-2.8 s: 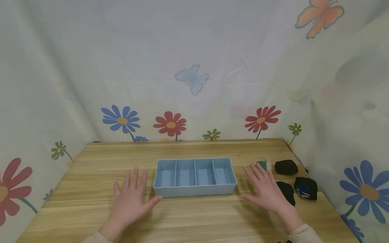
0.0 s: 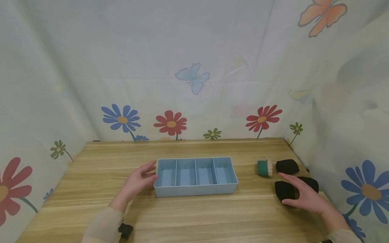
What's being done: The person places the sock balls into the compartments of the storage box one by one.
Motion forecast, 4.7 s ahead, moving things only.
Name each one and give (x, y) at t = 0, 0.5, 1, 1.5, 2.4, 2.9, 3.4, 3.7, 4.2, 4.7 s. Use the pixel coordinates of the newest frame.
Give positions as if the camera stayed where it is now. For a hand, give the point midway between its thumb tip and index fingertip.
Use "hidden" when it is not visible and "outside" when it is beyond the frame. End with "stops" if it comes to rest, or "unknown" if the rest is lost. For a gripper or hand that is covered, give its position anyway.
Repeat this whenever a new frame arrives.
plain black sock ball: (285, 192) (285, 192) (285, 192) (284, 192) (272, 188) (264, 184) (255, 178) (250, 172) (242, 167) (233, 166)
right hand: (274, 185) (274, 187) (274, 187) (272, 188) (261, 183) (253, 180) (245, 174) (241, 169) (233, 165) (225, 163)

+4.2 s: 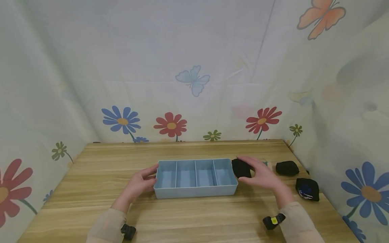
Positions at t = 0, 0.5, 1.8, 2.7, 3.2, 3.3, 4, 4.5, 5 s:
plain black sock ball: (241, 169) (233, 167) (224, 176) stops
right hand: (233, 167) (224, 165) (217, 169) (230, 172) (240, 174) (243, 174) (263, 177) (279, 177) (293, 175)

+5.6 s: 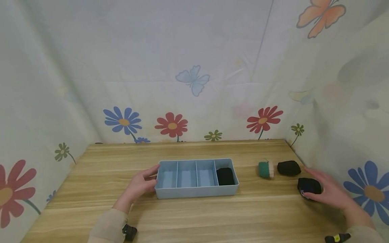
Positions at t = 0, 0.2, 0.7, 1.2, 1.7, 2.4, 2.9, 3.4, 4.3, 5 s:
black sock ball with blue pattern: (309, 188) (309, 188) (309, 188) (309, 188) (309, 188) (308, 188) (305, 188) (299, 188) (281, 186) (265, 181)
right hand: (296, 178) (297, 180) (296, 183) (296, 183) (296, 183) (295, 185) (294, 184) (287, 185) (269, 182) (255, 177)

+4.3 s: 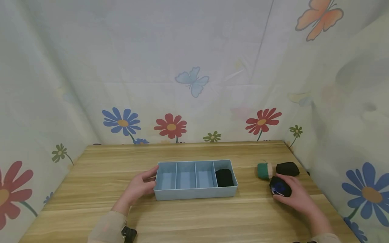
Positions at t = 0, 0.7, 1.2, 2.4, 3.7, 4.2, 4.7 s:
black sock ball with blue pattern: (280, 187) (265, 182) (258, 177) (231, 170) (206, 173) (204, 173) (205, 177)
right hand: (268, 183) (254, 179) (248, 174) (222, 168) (198, 171) stops

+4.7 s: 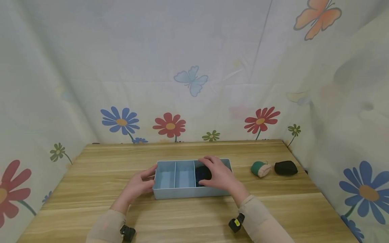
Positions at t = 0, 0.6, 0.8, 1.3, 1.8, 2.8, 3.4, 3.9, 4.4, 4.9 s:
right hand: (195, 169) (205, 167) (208, 168) (218, 166) (232, 161) (253, 157) (257, 158) (254, 162) stops

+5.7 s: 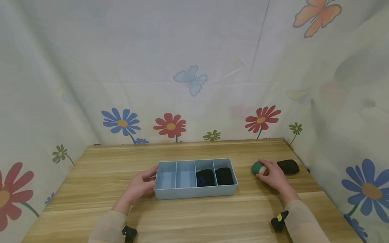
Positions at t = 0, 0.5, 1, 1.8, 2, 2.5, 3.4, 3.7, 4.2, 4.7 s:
green and beige sock ball: (260, 169) (259, 170) (257, 169) (249, 165) (246, 163) (237, 164) (215, 167) (209, 168) (199, 169) (191, 172)
right hand: (252, 166) (253, 168) (252, 167) (244, 162) (241, 161) (232, 162) (211, 165) (205, 166) (195, 168) (188, 170)

